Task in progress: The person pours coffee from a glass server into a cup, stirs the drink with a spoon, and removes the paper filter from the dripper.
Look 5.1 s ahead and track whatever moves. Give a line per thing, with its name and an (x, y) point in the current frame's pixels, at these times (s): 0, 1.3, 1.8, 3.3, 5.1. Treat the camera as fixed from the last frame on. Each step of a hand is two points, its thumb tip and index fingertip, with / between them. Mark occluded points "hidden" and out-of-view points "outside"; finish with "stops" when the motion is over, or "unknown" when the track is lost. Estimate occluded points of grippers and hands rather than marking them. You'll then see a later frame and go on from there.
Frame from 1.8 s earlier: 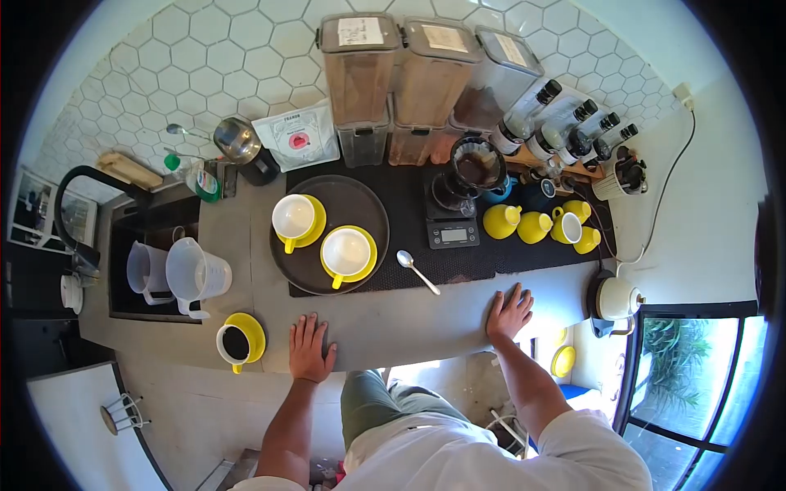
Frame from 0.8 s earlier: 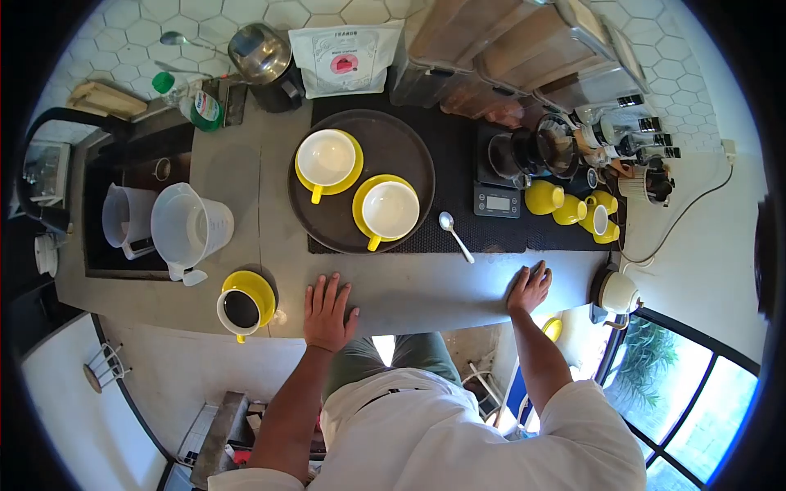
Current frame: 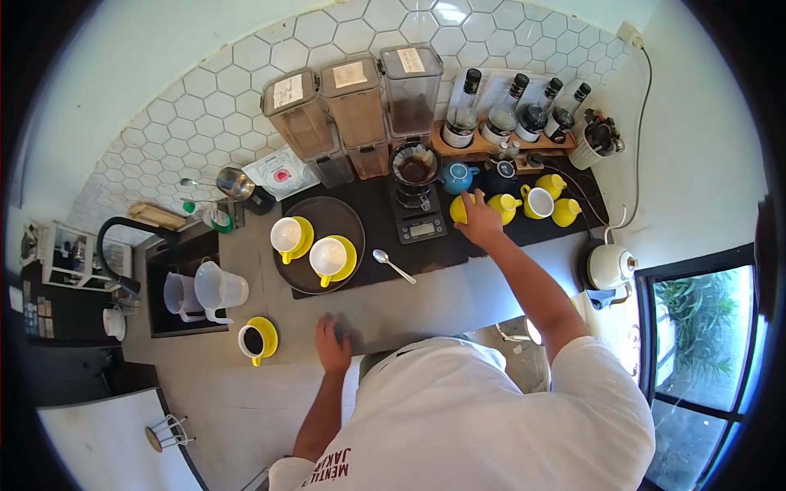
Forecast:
yellow cup with white inside: (463, 210) (464, 292) (459, 288) (455, 286) (445, 298)
left hand: (345, 336)/(334, 320) (462, 321)/(456, 317) (453, 311)/(444, 306) (445, 312)/(438, 302) (442, 310)/(439, 307)
right hand: (459, 224)/(466, 194) (487, 276)/(463, 290) (469, 274)/(461, 277) (437, 181)/(433, 184) unknown

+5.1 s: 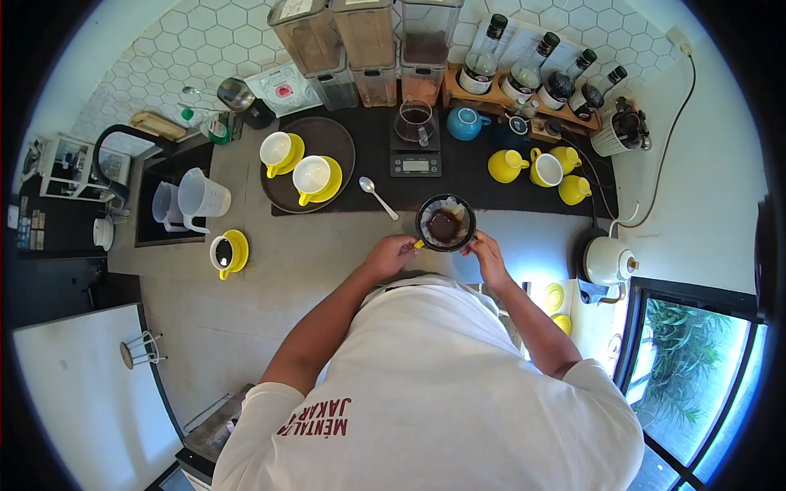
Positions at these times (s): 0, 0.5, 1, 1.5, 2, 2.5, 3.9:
glass coffee server: (415, 123) (415, 123) (415, 123) (415, 123) (415, 123) (404, 121) (249, 172)
wide yellow cup with white inside: (312, 176) (312, 176) (312, 176) (312, 176) (312, 176) (311, 176) (254, 206)
left hand: (418, 253)/(416, 249) (418, 254)/(416, 248) (418, 255)/(416, 250) (411, 257)/(413, 242) (348, 265)/(348, 256) (309, 203)/(302, 197) (237, 235)/(246, 237)

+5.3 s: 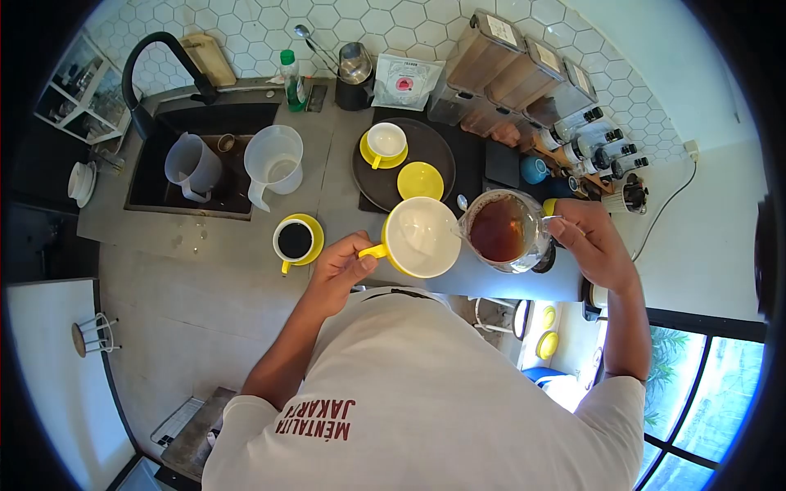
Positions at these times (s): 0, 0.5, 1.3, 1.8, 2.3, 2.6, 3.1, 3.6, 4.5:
glass coffee server: (506, 230) (504, 232) (503, 243) (503, 252) (507, 253) (509, 254) (510, 258) (511, 269) (515, 275)
wide yellow cup with white inside: (421, 237) (424, 242) (427, 253) (428, 259) (433, 260) (434, 259) (436, 266) (437, 274) (442, 281)
left hand: (374, 259)/(373, 264) (375, 264)/(377, 267) (377, 270)/(381, 274) (379, 277)/(384, 279) (381, 276)/(386, 278) (381, 275)/(387, 278) (382, 281)/(388, 284) (382, 288)/(388, 292) (388, 296)/(395, 297)
right hand: (551, 222)/(570, 236) (542, 228)/(565, 239) (535, 247)/(559, 253) (536, 256)/(556, 261) (540, 257)/(565, 263) (543, 258)/(571, 264) (542, 263)/(564, 268) (545, 276)/(566, 280) (546, 281)/(568, 285)

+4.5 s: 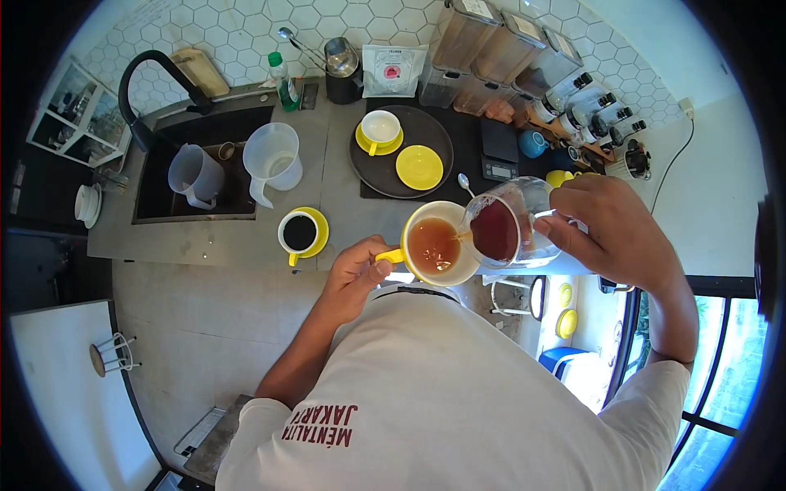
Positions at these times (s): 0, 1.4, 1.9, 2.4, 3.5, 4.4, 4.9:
glass coffee server: (512, 223) (511, 217) (509, 215) (509, 213) stops
left hand: (387, 263)/(395, 266) (393, 259)/(401, 257) (392, 258)/(400, 258) (392, 257)/(401, 254) (394, 252)/(401, 250) unknown
right hand: (544, 223)/(570, 229) (542, 215)/(566, 222) (540, 214)/(563, 219) (538, 213)/(561, 215) (537, 205)/(560, 209) stops

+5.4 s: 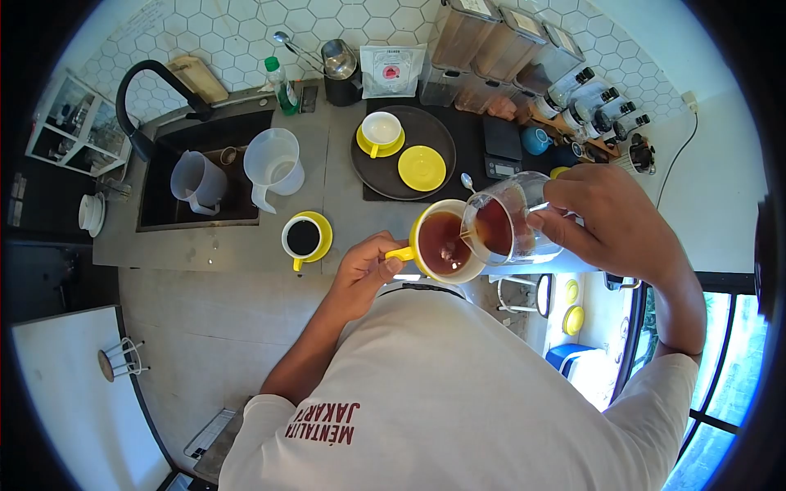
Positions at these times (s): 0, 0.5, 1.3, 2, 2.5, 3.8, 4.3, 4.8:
right hand: (543, 215)/(558, 217) (540, 216)/(555, 218) (541, 214)/(560, 217) (543, 218)/(553, 217) (544, 220)/(554, 219) (547, 225)/(564, 225) (547, 228)/(560, 226) (543, 229)/(566, 231)

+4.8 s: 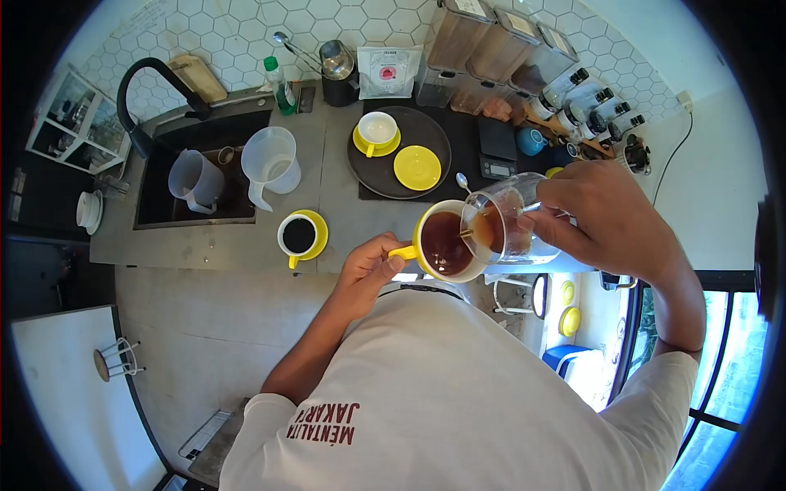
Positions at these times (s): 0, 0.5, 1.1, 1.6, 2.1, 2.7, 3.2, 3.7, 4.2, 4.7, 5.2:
glass coffee server: (508, 220) (509, 220) (509, 217) (508, 214) (508, 214) (508, 213) (508, 209) (514, 210) (508, 211) (501, 203) (494, 195)
wide yellow cup with white inside: (451, 242) (452, 242) (453, 240) (454, 237) (455, 235) (456, 235) (457, 232) (462, 232) (462, 233) (458, 226) (457, 223)
left hand: (401, 259)/(409, 262) (402, 261)/(411, 261) (404, 257)/(411, 260) (405, 255)/(412, 258) (405, 254)/(416, 255) (408, 254)/(416, 254) (409, 249)/(417, 253) (414, 248)/(421, 252) (416, 249)/(423, 252) (412, 243)/(419, 247) (410, 238)/(419, 242)
right hand: (534, 216)/(558, 220) (532, 218)/(560, 220) (530, 216)/(559, 218) (524, 214)/(558, 215) (524, 212)/(556, 215) (524, 212)/(558, 211) (525, 206)/(555, 210) (528, 203)/(558, 210) (521, 206)/(557, 209) (509, 202)/(545, 204) (498, 198)/(544, 199)

